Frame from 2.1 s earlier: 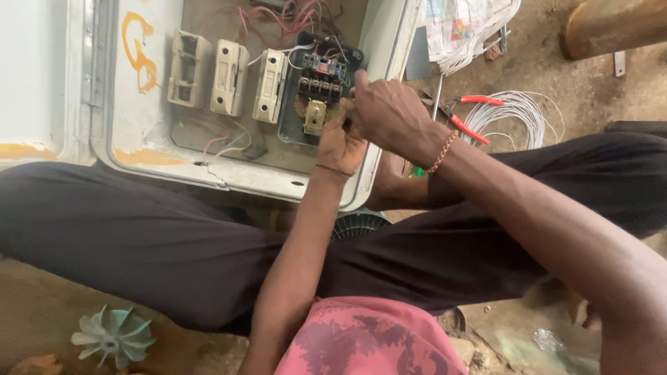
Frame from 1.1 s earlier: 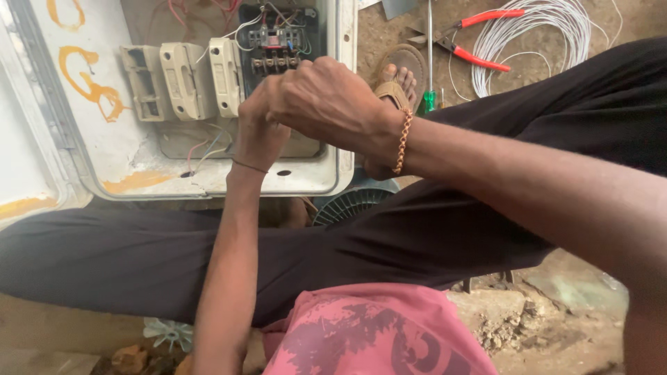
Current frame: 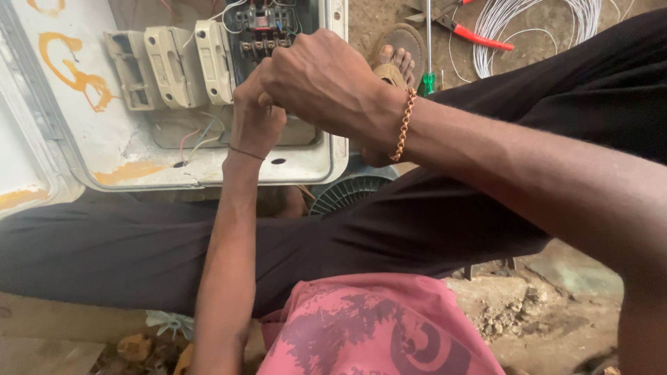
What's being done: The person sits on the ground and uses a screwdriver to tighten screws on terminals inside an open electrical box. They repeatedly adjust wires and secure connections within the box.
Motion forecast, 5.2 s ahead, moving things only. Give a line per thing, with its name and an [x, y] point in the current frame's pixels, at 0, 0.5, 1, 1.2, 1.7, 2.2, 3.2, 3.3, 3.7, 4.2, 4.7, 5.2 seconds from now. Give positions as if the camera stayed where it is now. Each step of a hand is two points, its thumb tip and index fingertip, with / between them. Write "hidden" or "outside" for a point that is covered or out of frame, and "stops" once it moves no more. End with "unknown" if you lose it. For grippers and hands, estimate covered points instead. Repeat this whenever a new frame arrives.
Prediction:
left hand: [281, 89]/[282, 78] [281, 93]/[284, 74] [279, 94]/[284, 78] [276, 89]/[281, 78] [278, 83]/[278, 64] [281, 95]/[280, 73] [285, 83]/[288, 59] [284, 86]/[289, 58] [293, 88]/[291, 65] [300, 84]/[302, 55] [289, 84]/[289, 66] [289, 81]/[291, 60]
right hand: [292, 81]/[303, 84] [293, 86]/[302, 87] [292, 86]/[301, 86] [286, 89]/[301, 81] [288, 89]/[269, 66] [273, 92]/[301, 77] [273, 84]/[286, 54] [269, 88]/[299, 59] [294, 90]/[273, 57] [316, 97]/[297, 68] [290, 75]/[285, 54] [346, 106]/[293, 70]

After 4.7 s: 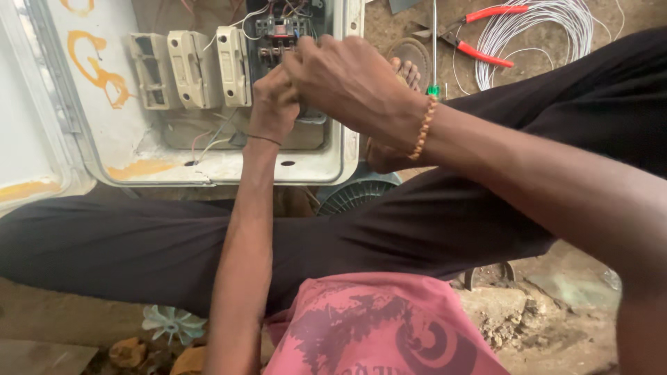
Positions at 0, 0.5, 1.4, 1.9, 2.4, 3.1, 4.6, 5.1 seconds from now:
left hand: [302, 90]/[304, 73] [303, 88]/[306, 68] [300, 84]/[304, 59] [314, 80]/[315, 64] [309, 80]/[317, 61] [310, 83]/[316, 62] [263, 57]/[269, 44] [272, 69]/[273, 47]
right hand: [308, 79]/[305, 60] [359, 110]/[313, 74] [295, 97]/[337, 80] [323, 76]/[326, 64] [315, 78]/[318, 61] [304, 80]/[318, 86] [300, 72]/[316, 50] [316, 76]/[320, 61]

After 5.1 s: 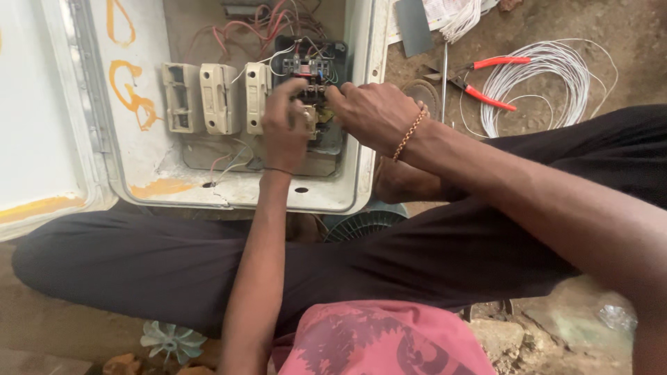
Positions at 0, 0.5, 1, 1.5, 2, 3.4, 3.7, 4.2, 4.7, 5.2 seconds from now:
dark green-handled screwdriver: hidden hidden hidden hidden hidden hidden hidden [347, 97] [363, 97] [367, 112]
left hand: [301, 103]/[304, 84] [322, 112]/[327, 101] [324, 115]/[332, 103] [319, 113]/[320, 105] [319, 111]/[325, 95] [312, 108]/[314, 96] [321, 97]/[345, 75] [333, 88]/[338, 78] [346, 89]/[355, 82] [339, 99]/[354, 93]
right hand: [342, 113]/[347, 100] [336, 118]/[329, 104] [325, 120]/[331, 106] [319, 116]/[320, 109] [328, 115]/[321, 103] [338, 107]/[335, 101] [355, 107]/[339, 91] [349, 106]/[335, 97] [358, 110]/[331, 93] [356, 118]/[351, 106]

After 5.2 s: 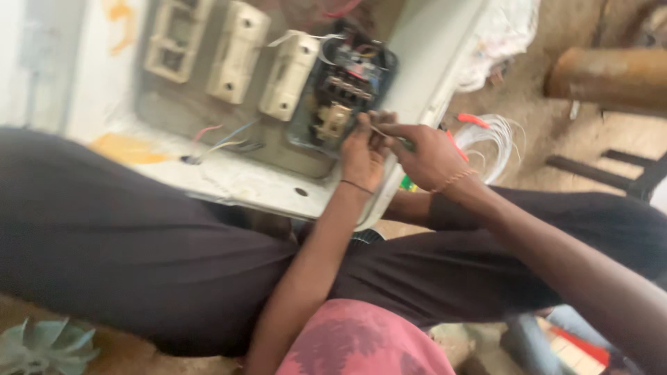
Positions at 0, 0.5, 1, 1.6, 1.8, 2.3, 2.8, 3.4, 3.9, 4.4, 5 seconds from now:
dark green-handled screwdriver: [392, 138] [374, 140] [376, 140] [381, 141] [382, 142] [380, 138] [383, 138] [380, 137] [380, 135] [382, 132] [391, 128]
left hand: [362, 111]/[376, 110] [353, 120]/[360, 120] [357, 120]/[364, 122] [361, 122]/[371, 124] [360, 121]/[369, 123] [360, 118]/[369, 120] [362, 115]/[371, 119] [361, 117]/[369, 119] [360, 116]/[370, 118] [361, 113]/[372, 115] [365, 113]/[376, 102]
right hand: [391, 144]/[383, 128] [396, 162]/[391, 138] [395, 163]/[392, 149] [401, 162]/[396, 151] [400, 160]/[396, 151] [397, 152]/[398, 146] [399, 156]/[396, 143] [396, 150]/[398, 149] [399, 150]/[395, 143] [398, 149]/[394, 141] [402, 137]/[397, 127]

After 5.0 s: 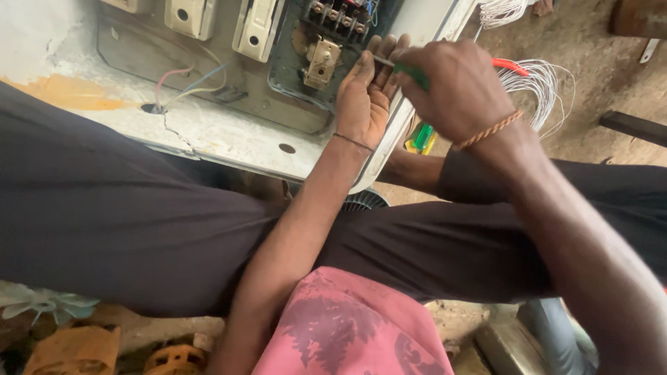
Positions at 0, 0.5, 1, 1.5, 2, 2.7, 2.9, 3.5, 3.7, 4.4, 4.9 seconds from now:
dark green-handled screwdriver: [394, 66] [401, 65] [400, 61] [402, 65] [481, 142] [499, 132] [458, 133] [393, 82] [397, 80] [385, 83] [388, 70]
left hand: [365, 48]/[380, 34] [373, 44]/[384, 38] [372, 45]/[381, 41] [370, 53]/[380, 54] [376, 100]/[380, 89] [339, 88]/[298, 24] [329, 83]/[295, 29] [328, 83]/[300, 35] [329, 83]/[301, 35] [324, 86]/[298, 39] [324, 87]/[300, 40]
right hand: [402, 75]/[398, 62] [406, 78]/[419, 60] [403, 73]/[410, 60] [409, 73]/[409, 54] [490, 157]/[497, 125] [507, 154]/[520, 122] [470, 156]/[473, 126] [409, 114]/[398, 79] [401, 121]/[399, 81] [405, 125]/[389, 89] [421, 101]/[393, 73]

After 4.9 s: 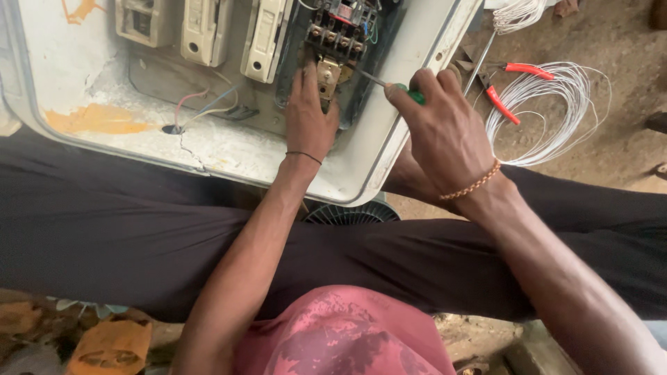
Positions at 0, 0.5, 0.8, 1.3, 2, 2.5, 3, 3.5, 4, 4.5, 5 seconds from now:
dark green-handled screwdriver: [388, 86] [384, 89] [380, 86] [337, 69] [349, 73] [359, 76] [372, 66] [374, 68] [375, 53] [374, 54] [370, 63]
long bright green-handled screwdriver: [471, 79] [471, 79] [471, 79] [471, 79] [471, 79] [471, 79] [491, 93] [527, 116] [441, 82] [504, 122] [475, 121]
left hand: [334, 102]/[309, 58] [335, 102]/[309, 59] [335, 102]/[308, 56] [368, 83]/[356, 45] [339, 80]/[339, 63] [380, 90]/[381, 70] [380, 79]/[379, 60] [387, 79]/[380, 60] [385, 66]/[378, 51] [386, 69]/[375, 51] [383, 74]/[377, 56]
right hand: [423, 116]/[393, 90] [416, 129]/[389, 94] [406, 130]/[388, 93] [372, 89]/[341, 38] [501, 181]/[515, 176] [487, 200]/[482, 193] outside [477, 147]/[493, 135] [474, 135]/[486, 128] [484, 142]/[497, 132] [450, 161]/[470, 147]

